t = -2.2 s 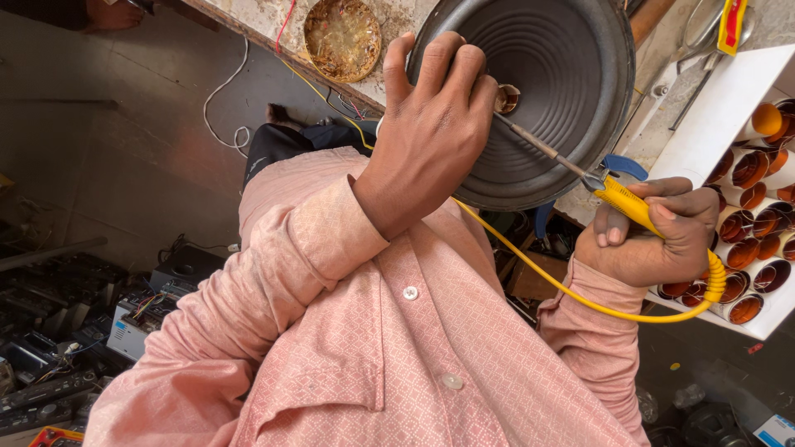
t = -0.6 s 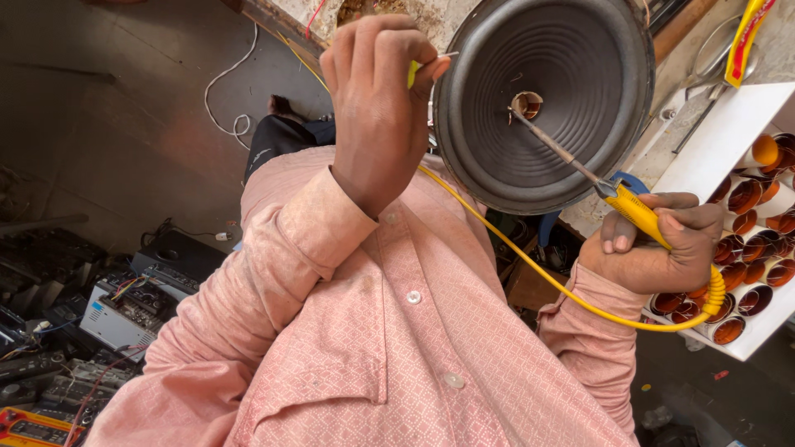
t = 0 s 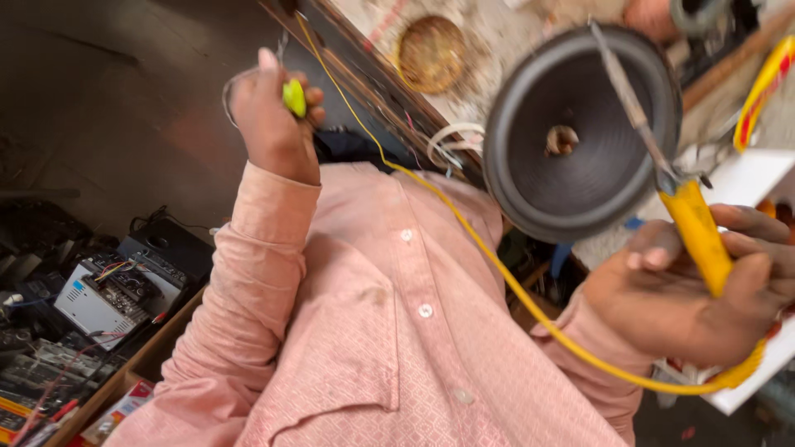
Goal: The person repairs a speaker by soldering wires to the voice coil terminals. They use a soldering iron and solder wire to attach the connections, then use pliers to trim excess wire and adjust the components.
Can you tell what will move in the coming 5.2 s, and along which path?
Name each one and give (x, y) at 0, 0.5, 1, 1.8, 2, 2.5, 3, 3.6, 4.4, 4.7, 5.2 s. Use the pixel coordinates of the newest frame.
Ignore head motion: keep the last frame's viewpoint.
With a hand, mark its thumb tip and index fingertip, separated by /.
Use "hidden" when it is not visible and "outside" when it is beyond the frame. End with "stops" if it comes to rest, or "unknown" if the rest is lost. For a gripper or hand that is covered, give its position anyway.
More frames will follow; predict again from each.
yellow soldering iron: (693, 226) (250, 22) outside outside stops
lime-green solder wire spool: (293, 97) (256, 160) (227, 116) hidden hidden hidden hidden hidden outside outside hidden
thin dark metal tweezers: (704, 182) (704, 182) (704, 182) (704, 182) (704, 182) (704, 182) (704, 182) (704, 182) (704, 182) (688, 177) (658, 173)
left hand: (265, 51)/(281, 66) (271, 141)/(271, 140) (253, 116)/(252, 112) outside (386, 115)/(382, 112) (445, 202)/(463, 186) (518, 195)/(521, 159) (515, 176)/(517, 147) (467, 124)/(453, 117) (435, 119)/(422, 112) (444, 141)/(440, 126)
right hand: (745, 261)/(731, 250) (305, 60)/(292, 32) outside (680, 296)/(677, 274) (678, 260)/(674, 265) (565, 182)/(538, 147) (627, 243)/(624, 213) (615, 254)/(631, 236) (631, 223)/(640, 222) (637, 197)/(653, 197) (704, 219)/(713, 222)

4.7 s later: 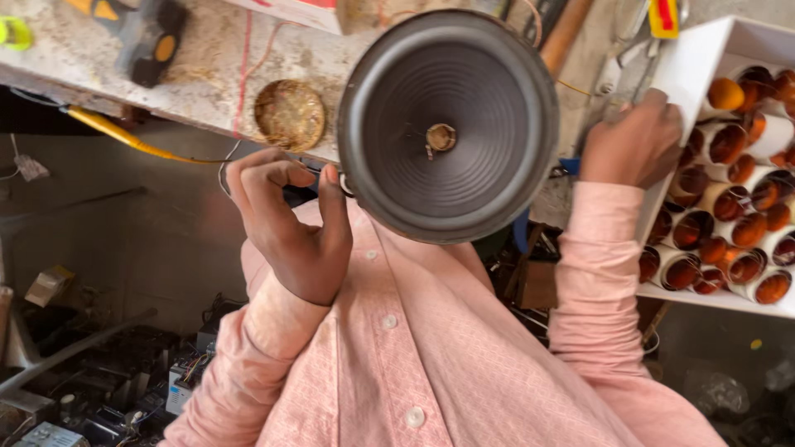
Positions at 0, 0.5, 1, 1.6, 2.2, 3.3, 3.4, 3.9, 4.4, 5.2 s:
thin dark metal tweezers: (643, 78) (576, 110) (463, 162) (454, 151) (442, 138) (457, 151) (457, 151) (452, 149) (441, 153) (438, 150)
left hand: (325, 168)/(302, 174) (341, 184)/(320, 180) (433, 186)/(428, 162) (431, 178)/(432, 145) (410, 158)/(415, 131) (384, 157)/(391, 132) (384, 159)/(390, 134) (388, 161)/(398, 135) (392, 159)/(402, 134) (395, 162)/(402, 141)
right hand: (617, 112)/(635, 104) (679, 118)/(692, 115) (480, 156)/(482, 145) (470, 149)/(473, 139) (457, 138)/(466, 135) (509, 150)/(506, 137) (506, 151)/(503, 138) (502, 145)/(492, 135) (497, 143)/(487, 137) (489, 142)/(486, 134)

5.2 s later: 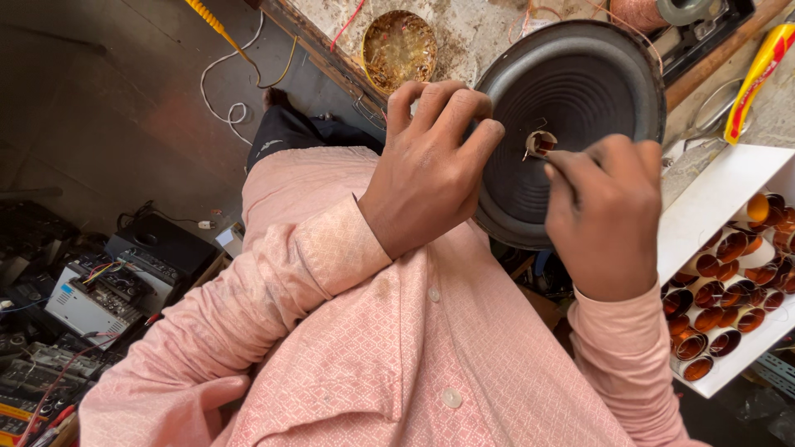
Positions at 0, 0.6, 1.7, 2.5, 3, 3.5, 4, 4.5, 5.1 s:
thin dark metal tweezers: (544, 155) (567, 194) (600, 192) (641, 212) (537, 201) (520, 166) (533, 169) (536, 173) (545, 182)
left hand: (468, 147)/(490, 129) (506, 177)/(507, 148) (489, 149)/(537, 99) (480, 161)/(532, 94) (474, 151)/(500, 124) (446, 151)/(472, 121) (454, 149)/(473, 124) (498, 172)/(515, 140) (489, 183)/(501, 159)
right hand: (553, 165)/(554, 156) (579, 212)/(584, 200) (593, 211)/(602, 193) (629, 232)/(633, 218) (550, 214)/(554, 209) (529, 181)/(531, 172) (533, 179)/(537, 169) (547, 192)/(550, 179) (554, 197)/(559, 189)

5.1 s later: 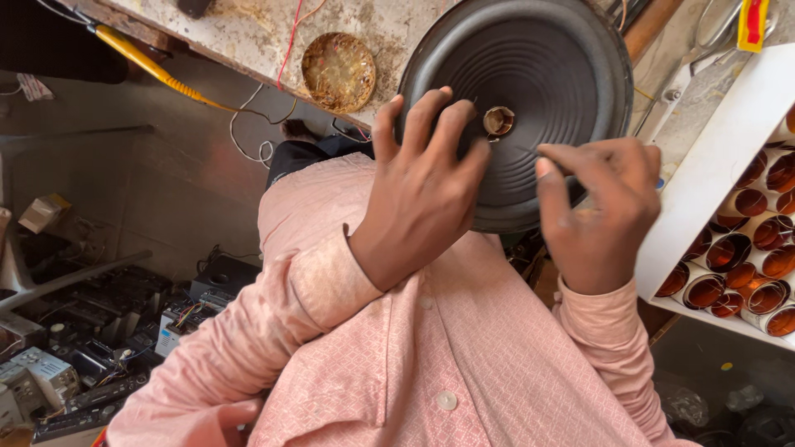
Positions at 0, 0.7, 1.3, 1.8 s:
thin dark metal tweezers: (534, 153) (553, 146) (505, 152) (509, 150)
left hand: (472, 169)/(479, 142) (489, 162)/(478, 156) (470, 176)/(466, 155) (475, 171)/(472, 148)
right hand: (549, 166)/(550, 156) (562, 161)/(566, 148) (521, 162)/(521, 153) (528, 161)/(523, 150)

